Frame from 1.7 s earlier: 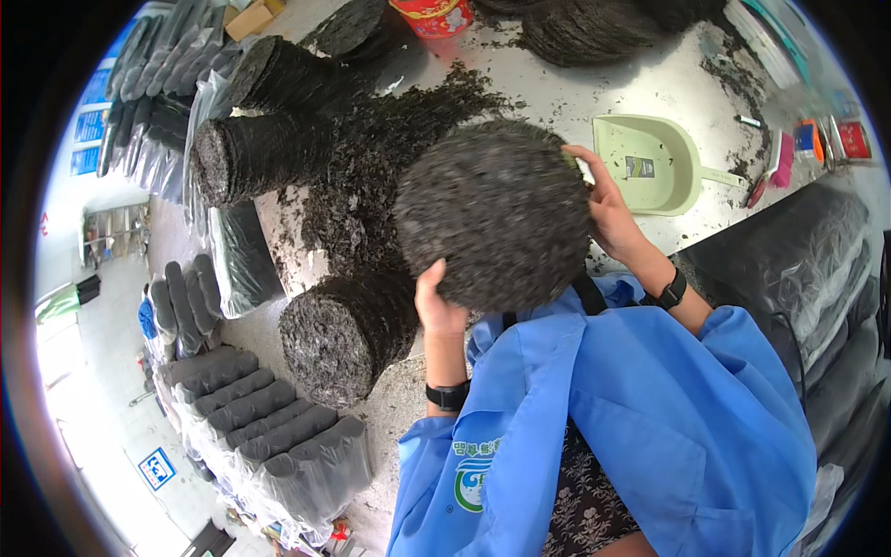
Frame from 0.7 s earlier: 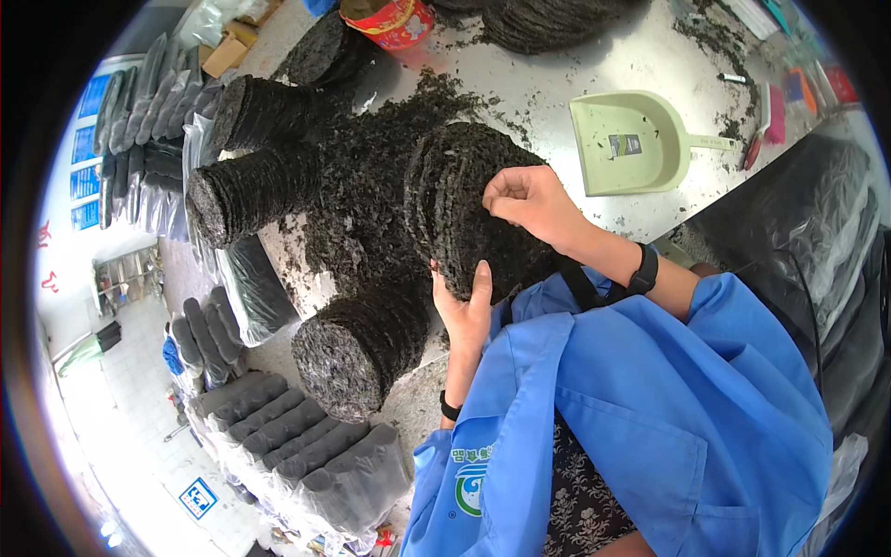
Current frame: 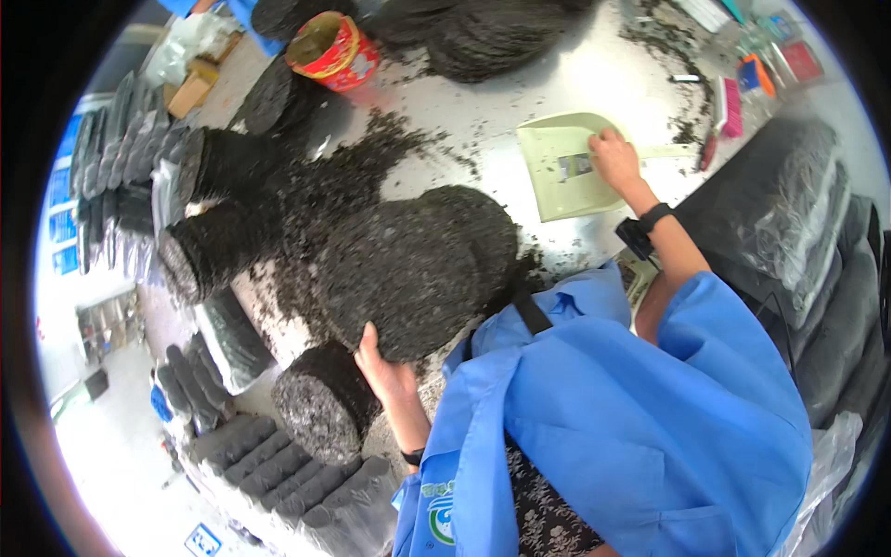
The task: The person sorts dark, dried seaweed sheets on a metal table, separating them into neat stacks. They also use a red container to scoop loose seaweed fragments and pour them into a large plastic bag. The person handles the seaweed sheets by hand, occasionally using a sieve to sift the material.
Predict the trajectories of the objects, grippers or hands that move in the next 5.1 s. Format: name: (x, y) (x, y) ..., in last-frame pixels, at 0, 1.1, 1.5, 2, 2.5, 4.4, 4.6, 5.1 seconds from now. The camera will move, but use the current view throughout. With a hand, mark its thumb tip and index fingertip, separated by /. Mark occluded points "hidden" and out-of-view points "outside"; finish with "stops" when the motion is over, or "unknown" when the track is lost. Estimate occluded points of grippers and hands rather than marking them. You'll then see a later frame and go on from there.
bunch of round seaweed sheets: (398, 280) (406, 277) (405, 278) (376, 285) (404, 269) (422, 286) (373, 317) (302, 420)
thin bunch of round seaweed sheets: hidden (495, 155) (511, 151) (406, 252) (505, 149) hidden hidden hidden
left hand: (368, 325)/(371, 307) (370, 337)/(372, 310) (368, 339)/(369, 309) (382, 325)/(391, 296) (362, 335)/(371, 305) (409, 327)/(381, 308) (372, 359)/(339, 350) (349, 431)/(321, 425)
right hand: (594, 149)/(594, 149) (549, 162)/(558, 132) (563, 156)/(585, 113) (460, 334)/(434, 268) (572, 154)/(550, 151) (467, 243)/(462, 203) (451, 261)/(437, 224) (479, 271)/(436, 256)

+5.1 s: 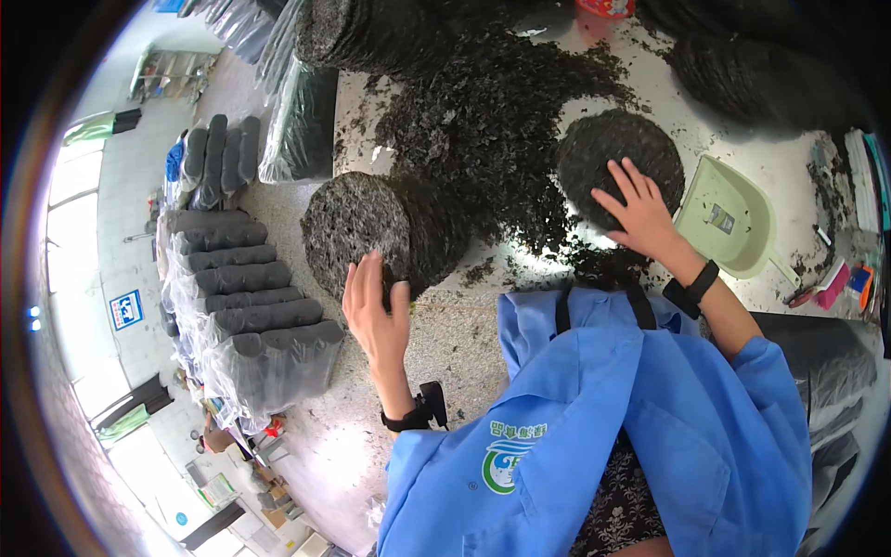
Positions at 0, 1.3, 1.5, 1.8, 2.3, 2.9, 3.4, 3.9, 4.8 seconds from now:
tall stack of seaweed sheets: (398, 235) (395, 254) (430, 249) (396, 249) (402, 249) (337, 152) (321, 110) stops
left hand: (399, 281)/(373, 256) (312, 267)/(337, 257) (354, 254)/(375, 248) (314, 260)/(339, 246) (331, 254)/(354, 245) (324, 215)/(347, 197) (366, 172)/(376, 173) (377, 217)/(384, 207) (570, 197)/(576, 165)
right hand: (614, 233)/(598, 192) (533, 210)/(520, 213) (533, 231)/(524, 234) (534, 219)/(523, 213) (533, 218)/(525, 223) (279, 208)/(284, 150) (283, 146)/(282, 110) (332, 188)/(316, 152) (649, 430)/(656, 423)

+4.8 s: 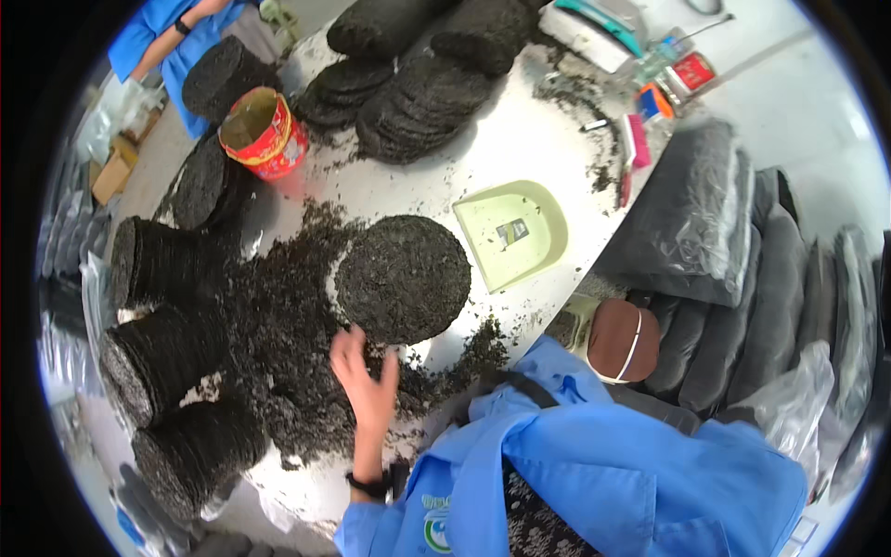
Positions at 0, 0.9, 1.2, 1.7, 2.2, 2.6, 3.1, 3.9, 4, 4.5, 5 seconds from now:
bunch of round seaweed sheets: (404, 277) (430, 303) (425, 307) (419, 282) (326, 417) (340, 409) (337, 410) (418, 355) (398, 381) (391, 436) (391, 436)
bunch of round seaweed sheets: hidden hidden hidden hidden hidden hidden hidden hidden (423, 298) (423, 298) (407, 329)
left hand: (397, 372)/(376, 347) (421, 328)/(365, 331) (400, 344)/(380, 344) (380, 373)/(369, 351) (344, 454)/(331, 438) (356, 447)/(343, 431) (357, 448)/(344, 431) (398, 399)/(389, 388) (391, 424)/(380, 414) (377, 455)/(362, 471) (442, 358)/(402, 348)
right hand: (629, 400)/(628, 390) (512, 322)/(501, 319) (520, 288)/(507, 276) (476, 272)/(466, 255) (485, 338)/(443, 310) (480, 333)/(443, 309) (472, 310)/(451, 300) (451, 326)/(446, 285) (455, 351)/(432, 313) (469, 319)/(434, 303) (477, 374)/(446, 329)

